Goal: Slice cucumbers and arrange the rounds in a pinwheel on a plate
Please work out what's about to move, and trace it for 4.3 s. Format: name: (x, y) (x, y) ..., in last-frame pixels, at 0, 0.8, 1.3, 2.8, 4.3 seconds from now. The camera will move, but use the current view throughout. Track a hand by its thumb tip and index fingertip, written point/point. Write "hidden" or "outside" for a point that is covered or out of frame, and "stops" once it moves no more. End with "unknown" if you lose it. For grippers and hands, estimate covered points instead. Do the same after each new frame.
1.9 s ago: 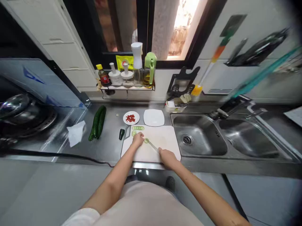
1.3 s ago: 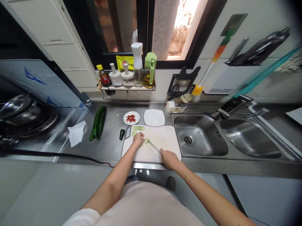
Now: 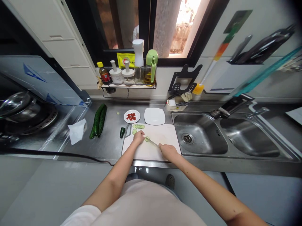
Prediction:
kitchen knife: (155, 144) (163, 144) (163, 141) (163, 141) (159, 148)
cucumber slice: (147, 139) (147, 139) (138, 135) hidden hidden
left hand: (144, 138)/(144, 135) (146, 138)/(146, 137) (137, 135)/(137, 133) (141, 128)/(142, 125) (144, 137)/(143, 134)
right hand: (164, 149)/(161, 148) (167, 150)/(167, 149) (167, 148)/(167, 146) (167, 148)/(166, 146) (165, 155)/(165, 154)

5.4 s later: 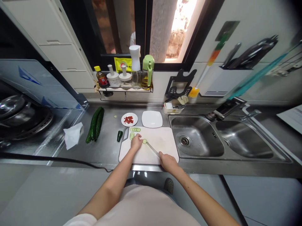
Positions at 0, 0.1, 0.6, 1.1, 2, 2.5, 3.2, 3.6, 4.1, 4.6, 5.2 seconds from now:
kitchen knife: (155, 151) (154, 151) (153, 149) (153, 149) (153, 149) (152, 148) (153, 146) (153, 146) (159, 151) (160, 144) (160, 141)
right hand: (162, 158)/(160, 156) (162, 158)/(159, 156) (160, 154)/(158, 153) (160, 154)/(158, 153) (161, 155)/(158, 153) (161, 153)/(157, 151) (161, 149)/(158, 148) (163, 151)/(159, 150) (165, 156)/(164, 155) (163, 152)/(163, 150) (163, 150)/(162, 148)

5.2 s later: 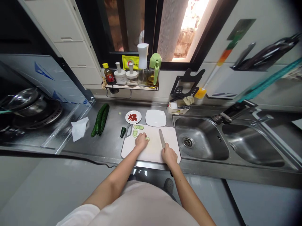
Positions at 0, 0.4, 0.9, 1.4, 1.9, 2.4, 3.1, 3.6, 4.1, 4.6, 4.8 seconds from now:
kitchen knife: (163, 141) (162, 141) (161, 141) (161, 141) (161, 141) (161, 141) (160, 142) (158, 149) stops
cucumber slice: (148, 139) (146, 140) (134, 136) hidden hidden hidden hidden hidden hidden hidden hidden
cucumber slice: hidden hidden hidden hidden hidden (145, 131) (147, 138) stops
left hand: (146, 139)/(146, 137) (146, 140)/(145, 140) (133, 136)/(132, 135) (135, 133)/(135, 132) (141, 128)/(141, 126) (143, 131)/(144, 130) (144, 139)/(145, 136) stops
right hand: (165, 149)/(165, 147) (164, 149)/(164, 148) (164, 150)/(164, 147) (164, 149)/(163, 148) (164, 150)/(164, 148) (164, 150)/(163, 147) (164, 149)/(163, 148) (163, 154)/(163, 155) stops

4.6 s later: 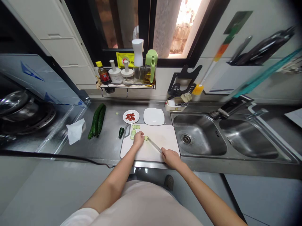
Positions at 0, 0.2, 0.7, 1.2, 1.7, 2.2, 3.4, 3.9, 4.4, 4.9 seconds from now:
kitchen knife: (157, 148) (157, 147) (156, 146) (154, 144) (155, 145) (154, 144) (156, 144) (157, 145) (163, 142) (161, 142)
right hand: (163, 154)/(163, 153) (163, 153)/(163, 153) (162, 152)/(162, 151) (161, 150)/(159, 149) (162, 152)/(161, 151) (161, 150)/(159, 148) (163, 150)/(162, 148) (163, 151)/(162, 150) (166, 148)/(166, 146) (165, 148)/(165, 147)

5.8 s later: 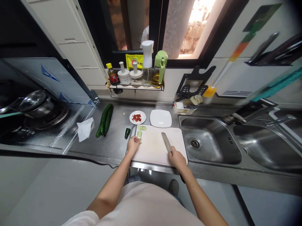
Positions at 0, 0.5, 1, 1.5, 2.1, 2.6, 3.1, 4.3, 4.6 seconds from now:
kitchen knife: (168, 144) (168, 144) (167, 145) (168, 145) (167, 145) (166, 146) (163, 152) (161, 150) (160, 149)
left hand: (139, 140)/(138, 140) (138, 139)/(137, 137) (144, 130)/(143, 127) (143, 129)/(144, 127) (150, 139)/(151, 137) (149, 139)/(149, 136) stops
right hand: (171, 152)/(171, 151) (171, 152)/(170, 150) (171, 152)/(170, 151) (171, 153)/(171, 151) (171, 153)/(170, 151) (170, 153)/(170, 152) (170, 159)/(169, 159) (168, 157)/(166, 156) (167, 156)/(165, 154)

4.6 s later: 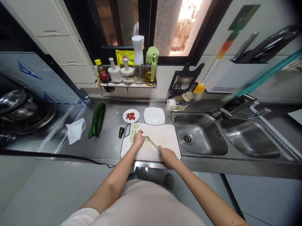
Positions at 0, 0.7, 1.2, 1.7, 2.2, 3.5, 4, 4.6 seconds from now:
kitchen knife: (155, 146) (156, 147) (155, 145) (155, 143) (155, 143) (157, 146) (162, 143) (163, 140)
right hand: (161, 152)/(160, 151) (163, 154)/(161, 152) (162, 152)/(160, 150) (164, 149)/(160, 147) (164, 149)/(161, 147) (164, 152)/(163, 151) (165, 150)/(165, 149) (167, 148)/(166, 146)

